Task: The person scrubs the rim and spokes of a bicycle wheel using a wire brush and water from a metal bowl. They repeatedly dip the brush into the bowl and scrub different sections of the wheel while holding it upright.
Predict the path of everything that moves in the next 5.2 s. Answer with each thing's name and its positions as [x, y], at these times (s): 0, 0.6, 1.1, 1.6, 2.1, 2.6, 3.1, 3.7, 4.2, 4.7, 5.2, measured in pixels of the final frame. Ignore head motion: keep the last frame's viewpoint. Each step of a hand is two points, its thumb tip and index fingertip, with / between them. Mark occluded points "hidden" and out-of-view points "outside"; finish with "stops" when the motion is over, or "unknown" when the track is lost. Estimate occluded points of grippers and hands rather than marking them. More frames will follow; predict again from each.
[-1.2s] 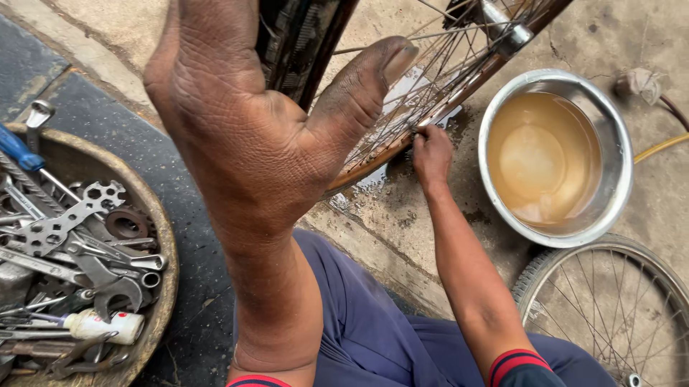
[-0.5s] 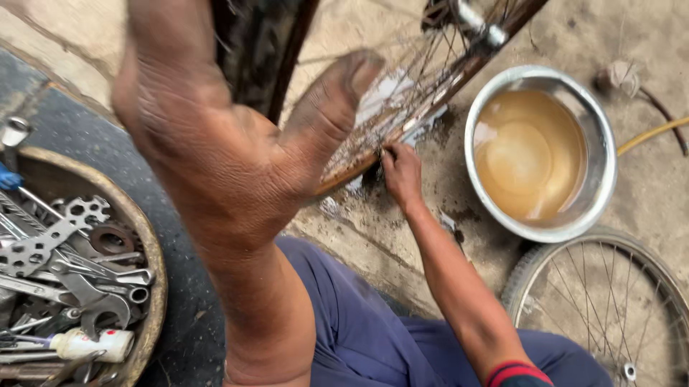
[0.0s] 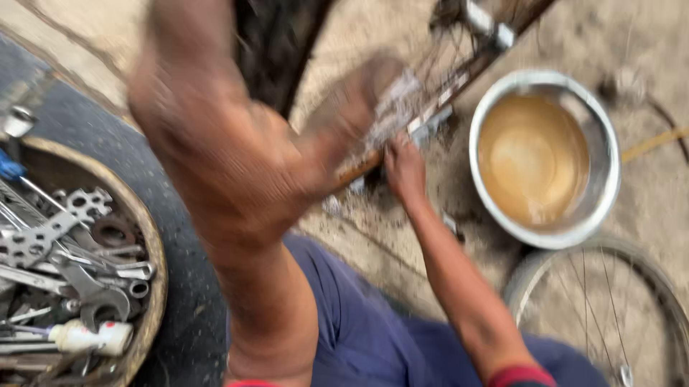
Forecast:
bicycle wheel with rusty rim and black tire: [415, 56] [425, 32] [422, 33] [437, 20] [418, 39] [411, 35] [418, 23] [435, 28] [412, 31] [441, 32] [448, 27]
small dark wire scrubber: [389, 144] [365, 168] [383, 144] [377, 147] [374, 145] [373, 145] [404, 146] [455, 119] [412, 124] [395, 144] [402, 134]
left hand: [397, 77]/outside [371, 64]/outside [365, 82]/outside [364, 95]/outside [370, 66]/outside [362, 69]/outside [361, 82]/outside [384, 108]/outside [341, 104]/outside [376, 122]/outside [383, 113]/outside
right hand: [382, 152]/[384, 147] [375, 159]/[377, 152] [376, 156]/[376, 148] [375, 151]/[376, 145] [370, 156]/[372, 150] [368, 160]/[373, 160] [408, 144]/[410, 141] [459, 118]/[459, 113] [409, 137]/[410, 129] [395, 141]/[396, 136] [397, 139]/[399, 136]

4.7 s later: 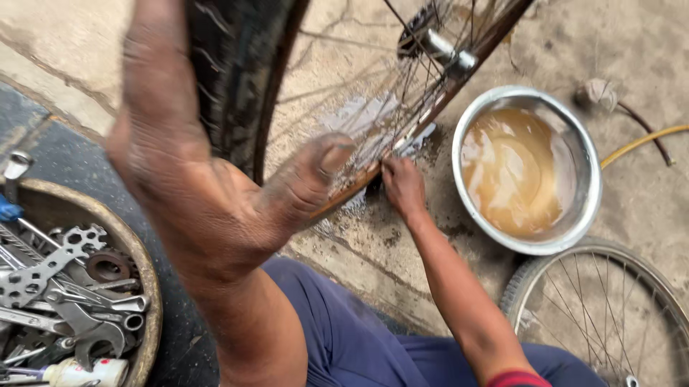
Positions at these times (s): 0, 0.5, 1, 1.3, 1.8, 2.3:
bicycle wheel with rusty rim and black tire: [382, 77] [389, 73] [350, 72] [355, 74] [365, 74] [374, 74]
small dark wire scrubber: [385, 162] [392, 153] [403, 147] [394, 152] [384, 162] [378, 158]
left hand: [338, 155]/[186, 24] [344, 147]/[200, 4] [322, 135]/[156, 21] [322, 132]/[161, 8] [317, 145]/[162, 15] [343, 145]/[204, 8]
right hand: [385, 159]/[386, 155] [387, 158]/[389, 154] [406, 157]/[406, 151] [391, 160]/[393, 157] [385, 165]/[387, 162] [376, 175]/[377, 170]

